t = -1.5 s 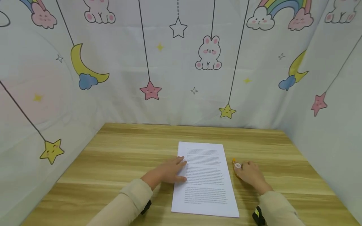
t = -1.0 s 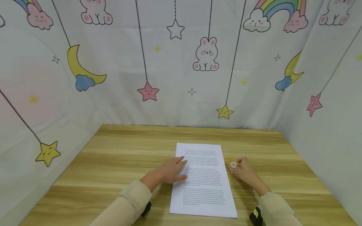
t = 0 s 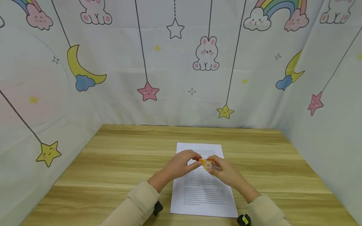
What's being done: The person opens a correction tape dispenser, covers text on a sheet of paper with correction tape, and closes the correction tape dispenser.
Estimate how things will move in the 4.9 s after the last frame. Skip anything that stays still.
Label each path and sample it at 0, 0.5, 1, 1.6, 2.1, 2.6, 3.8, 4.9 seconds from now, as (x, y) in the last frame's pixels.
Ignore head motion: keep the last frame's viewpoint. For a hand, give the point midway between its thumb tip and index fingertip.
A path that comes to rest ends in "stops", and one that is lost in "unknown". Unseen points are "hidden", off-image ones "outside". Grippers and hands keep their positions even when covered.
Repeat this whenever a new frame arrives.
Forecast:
orange correction tape dispenser: (209, 165) (210, 165) (210, 161) (206, 162) (215, 155) (210, 149) (190, 148) (190, 149)
left hand: (198, 160) (198, 160) (196, 158) (197, 163) (200, 171) (201, 179) stops
right hand: (203, 164) (203, 163) (203, 159) (199, 162) (209, 153) (207, 147) (187, 146) (186, 148)

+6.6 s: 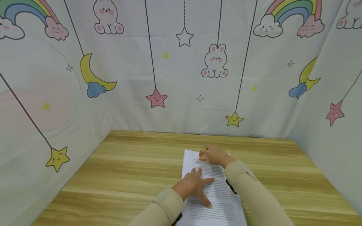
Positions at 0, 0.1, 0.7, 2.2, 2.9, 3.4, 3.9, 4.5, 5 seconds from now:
orange correction tape dispenser: (204, 158) (204, 158) (208, 158) (225, 157) stops
right hand: (201, 156) (201, 156) (204, 157) (221, 156) stops

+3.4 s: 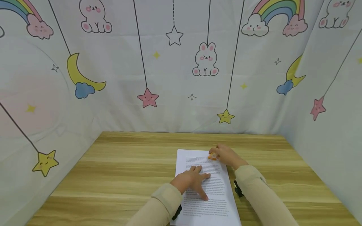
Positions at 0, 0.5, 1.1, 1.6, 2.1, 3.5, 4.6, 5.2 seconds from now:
orange correction tape dispenser: (213, 156) (213, 156) (214, 156) (215, 156) (218, 156) (223, 156) (212, 157) (203, 155)
right hand: (210, 154) (210, 154) (210, 155) (211, 155) (214, 155) (219, 155) (209, 155) (199, 154)

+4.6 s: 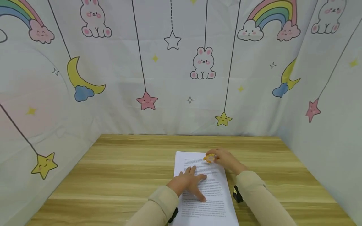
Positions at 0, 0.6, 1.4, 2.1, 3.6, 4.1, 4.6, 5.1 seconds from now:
orange correction tape dispenser: (210, 158) (202, 157) (199, 158) (197, 158) (199, 158) (202, 159) (204, 159) (208, 159)
right hand: (207, 156) (197, 156) (194, 156) (193, 157) (195, 157) (198, 157) (200, 157) (204, 158)

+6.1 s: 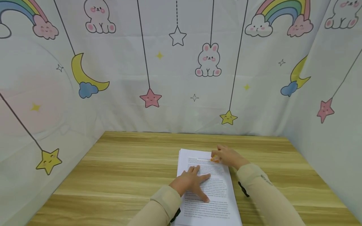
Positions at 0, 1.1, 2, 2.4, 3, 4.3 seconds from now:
orange correction tape dispenser: (216, 159) (218, 158) (221, 155) (220, 159) (209, 158) (193, 157)
right hand: (211, 157) (214, 156) (216, 153) (216, 156) (204, 156) (190, 155)

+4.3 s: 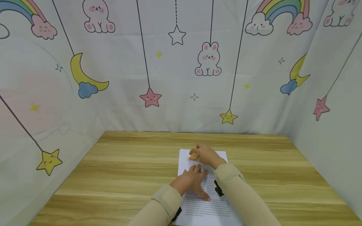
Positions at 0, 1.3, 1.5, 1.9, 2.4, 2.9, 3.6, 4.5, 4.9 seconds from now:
orange correction tape dispenser: (194, 156) (193, 157) (193, 157) (194, 158) (197, 158) (200, 158) (202, 157) (217, 156) (218, 157)
right hand: (190, 154) (189, 155) (189, 155) (191, 156) (193, 156) (196, 156) (198, 154) (214, 153) (214, 155)

